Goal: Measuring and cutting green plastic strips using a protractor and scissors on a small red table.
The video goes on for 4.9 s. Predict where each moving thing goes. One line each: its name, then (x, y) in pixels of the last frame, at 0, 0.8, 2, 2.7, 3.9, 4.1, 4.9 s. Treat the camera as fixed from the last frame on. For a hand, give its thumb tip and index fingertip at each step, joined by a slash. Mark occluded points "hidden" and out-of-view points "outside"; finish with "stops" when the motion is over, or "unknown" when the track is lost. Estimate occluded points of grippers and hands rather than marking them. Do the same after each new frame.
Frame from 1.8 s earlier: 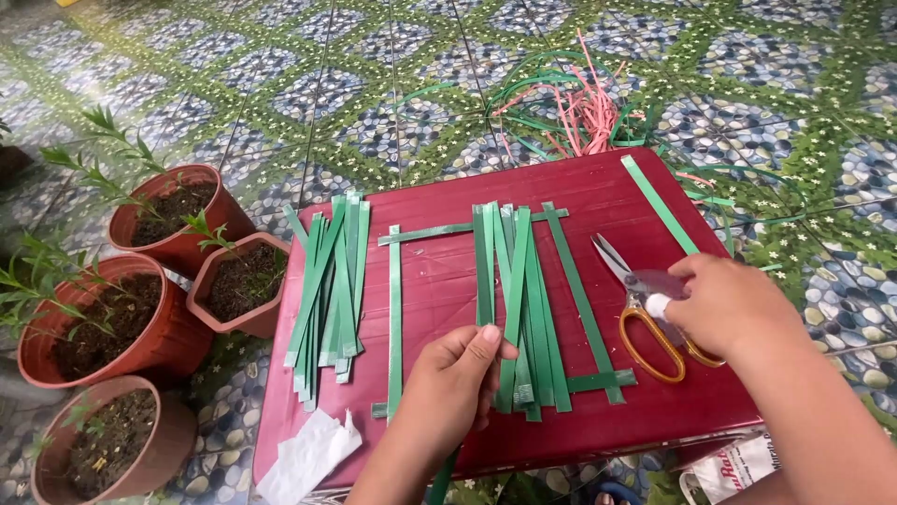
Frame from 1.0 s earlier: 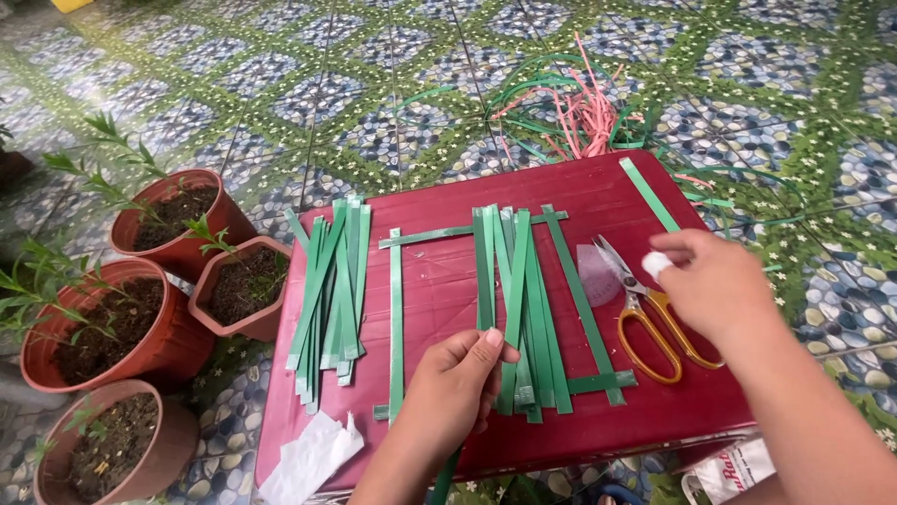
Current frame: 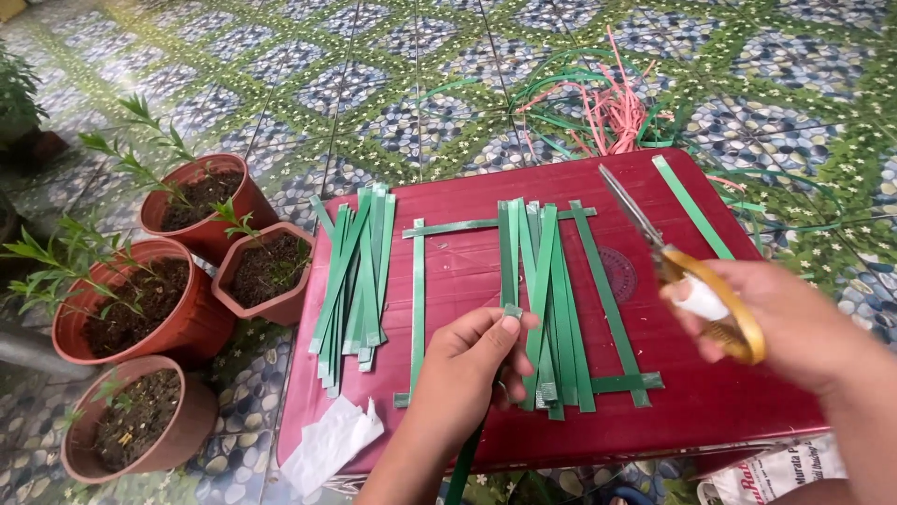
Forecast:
yellow-handled scissors: (676, 262) (592, 349) (594, 346) (596, 346) (689, 290) stops
green plastic strip: (471, 442) (497, 320) (504, 327) (506, 330) (468, 451) (502, 418) (617, 444)
left hand: (512, 318)/(537, 326) (509, 319)/(522, 332) (513, 326)/(521, 344) (513, 329)/(521, 347) (525, 329)/(537, 331) (526, 331)/(534, 321) (513, 329)/(501, 363)
right hand: (676, 291)/(659, 309) (586, 393)/(601, 379) (599, 384)/(625, 374) (602, 380)/(640, 373) (694, 315)/(729, 342) (687, 314)/(718, 316) (541, 407)/(546, 432)

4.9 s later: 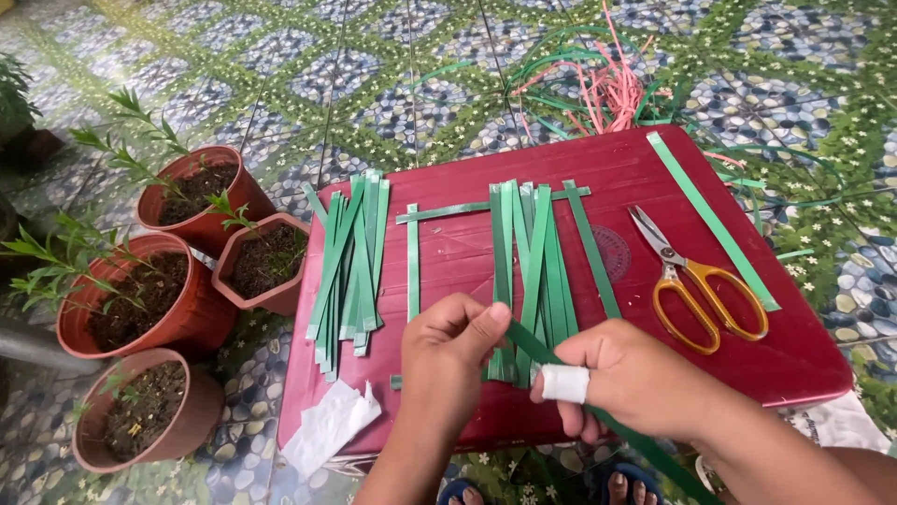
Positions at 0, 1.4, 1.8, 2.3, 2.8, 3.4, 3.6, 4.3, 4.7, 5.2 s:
green plastic strip: (610, 418) (598, 379) (652, 312) (689, 312) (675, 289) (677, 295) (667, 300) (633, 303) (602, 314) (558, 328)
left hand: (506, 309)/(494, 343) (489, 295)/(486, 280) (513, 323)/(505, 317) (527, 333)/(511, 331) (552, 339)/(540, 340) (536, 338)/(523, 344) (538, 332)/(533, 325) (518, 334)/(519, 324) (530, 339)/(523, 350) (521, 351)/(520, 363)
right hand: (535, 385)/(540, 409) (552, 359)/(567, 396) (594, 334)/(578, 304) (592, 336)/(569, 317) (594, 318)/(587, 305) (593, 318)/(586, 305) (584, 330)/(570, 321) (591, 314)/(585, 310) (572, 317)/(573, 311) (577, 320)/(574, 320)

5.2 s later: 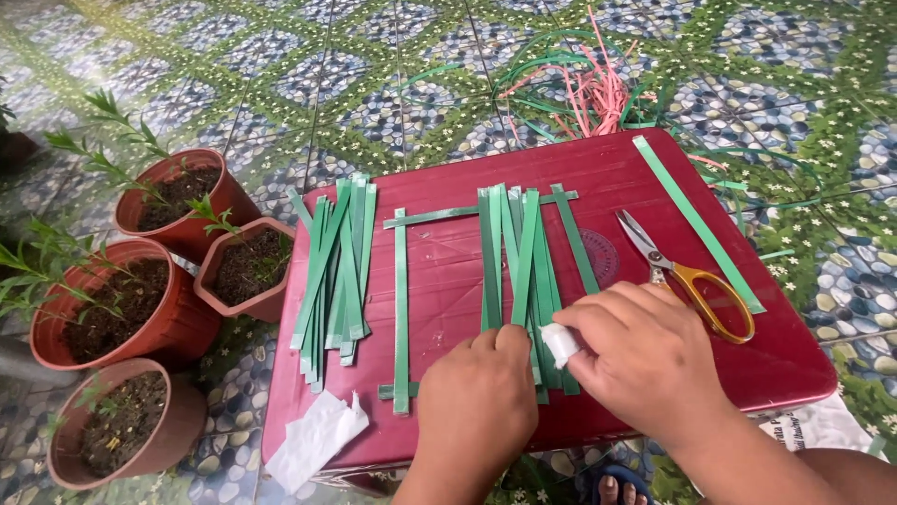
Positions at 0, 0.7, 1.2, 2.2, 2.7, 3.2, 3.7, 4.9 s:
green plastic strip: (547, 334) (534, 333) (535, 333) (534, 308) (520, 289) (524, 285) (539, 284) (632, 277)
left hand: (511, 357)/(509, 369) (523, 338)/(506, 370) (519, 346)/(508, 366) (486, 318)/(484, 314) (409, 309)/(405, 303) (405, 306)/(403, 301) (419, 310)/(412, 306) (625, 444)/(623, 470)
right hand: (565, 325)/(563, 325) (559, 324)/(561, 323) (570, 328)/(559, 329) (586, 323)/(567, 294) (644, 289)/(633, 276) (658, 285)/(639, 267) (660, 280)/(649, 257) (617, 274)/(599, 286)

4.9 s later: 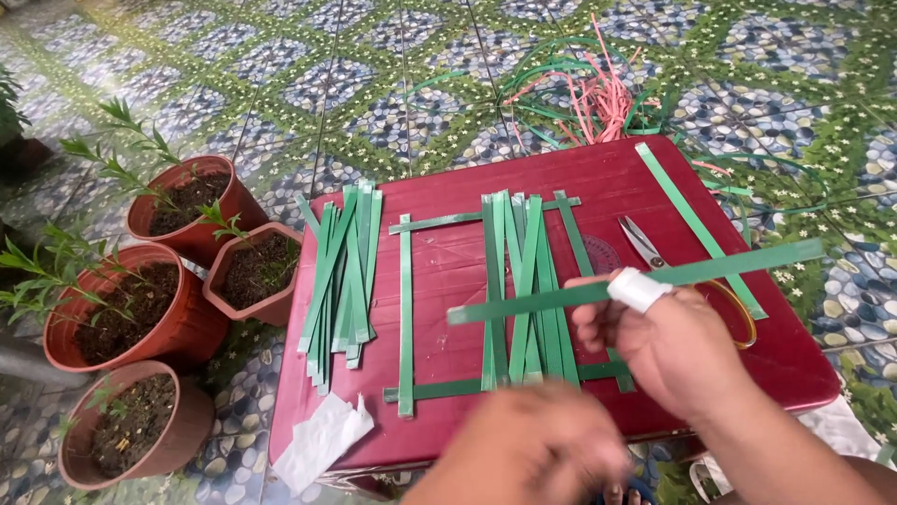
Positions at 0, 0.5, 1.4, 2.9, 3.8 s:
green plastic strip: (634, 283) (625, 287) (619, 294) (431, 226) (433, 226)
left hand: (622, 445)/(621, 472) (447, 311)/(448, 286) (478, 323)/(481, 339) (457, 304)/(467, 299) (456, 301)/(467, 288)
right hand: (619, 280)/(601, 292) (618, 283)/(582, 288) (574, 308)/(566, 313) (620, 291)/(597, 273) (602, 269)/(620, 272)

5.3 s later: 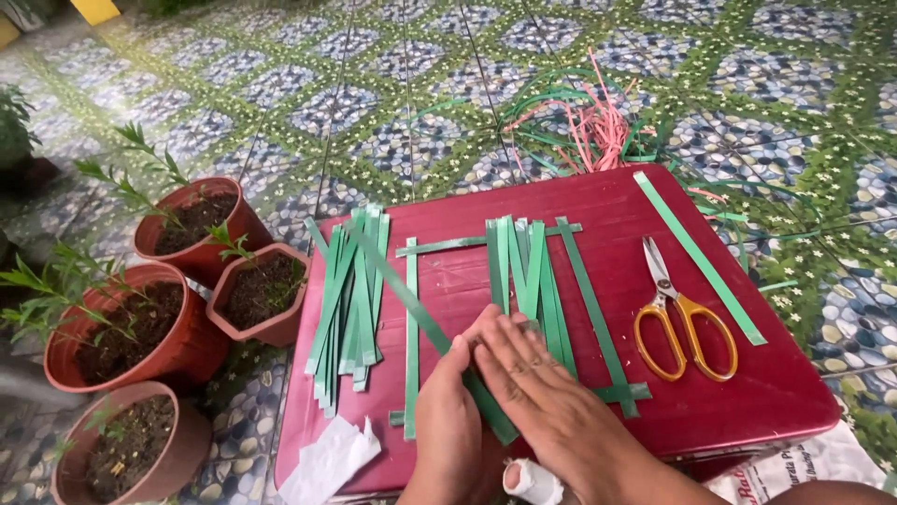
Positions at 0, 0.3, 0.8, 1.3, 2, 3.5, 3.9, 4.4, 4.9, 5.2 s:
translucent plastic protractor: (524, 337) (510, 347) (487, 365) (528, 365) (530, 344) (565, 317) (570, 319) (568, 321) (567, 323) (565, 328)
green plastic strip: (430, 328) (455, 336) (402, 320) (422, 259) (420, 244) (417, 255) (454, 257) (456, 267) (454, 266) (467, 264)
left hand: (485, 351)/(513, 326) (497, 342)/(522, 321) (474, 321)/(509, 306) (491, 340)/(527, 339) (490, 334)/(517, 352) (458, 318)/(480, 308) (459, 319)/(493, 322) (469, 333)/(484, 317) (470, 336)/(484, 313) (480, 340)/(496, 316)
right hand: (510, 424)/(502, 305) (516, 437)/(504, 320) (558, 356)/(546, 285) (517, 380)/(509, 371) (561, 341)/(563, 320) (583, 339)/(565, 310) (581, 333)/(567, 310) (579, 335)/(566, 313) (578, 334)/(566, 314) (572, 336)/(557, 318)

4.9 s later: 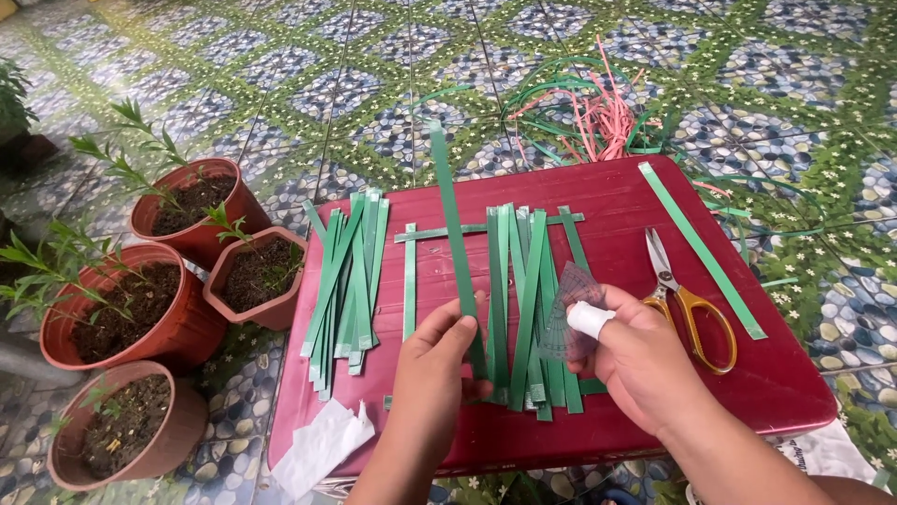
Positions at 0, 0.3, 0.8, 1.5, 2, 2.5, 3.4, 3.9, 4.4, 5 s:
translucent plastic protractor: (569, 311) (566, 317) (551, 335) (543, 345) (559, 338) (580, 307) (576, 318) stops
green plastic strip: (455, 251) (469, 250) (484, 256) (503, 251) (469, 262) (442, 271) (454, 278) stops
left hand: (469, 322)/(485, 300) (479, 327)/(496, 304) (499, 333)/(502, 310) (516, 344)/(517, 321) (484, 329)/(500, 314) (463, 310)/(475, 324) (465, 317)/(482, 314) stops
right hand: (579, 324)/(568, 304) (572, 326)/(558, 307) (552, 334)/(543, 328) (540, 347)/(525, 326) (561, 331)/(552, 329) (585, 307)/(575, 301) stops

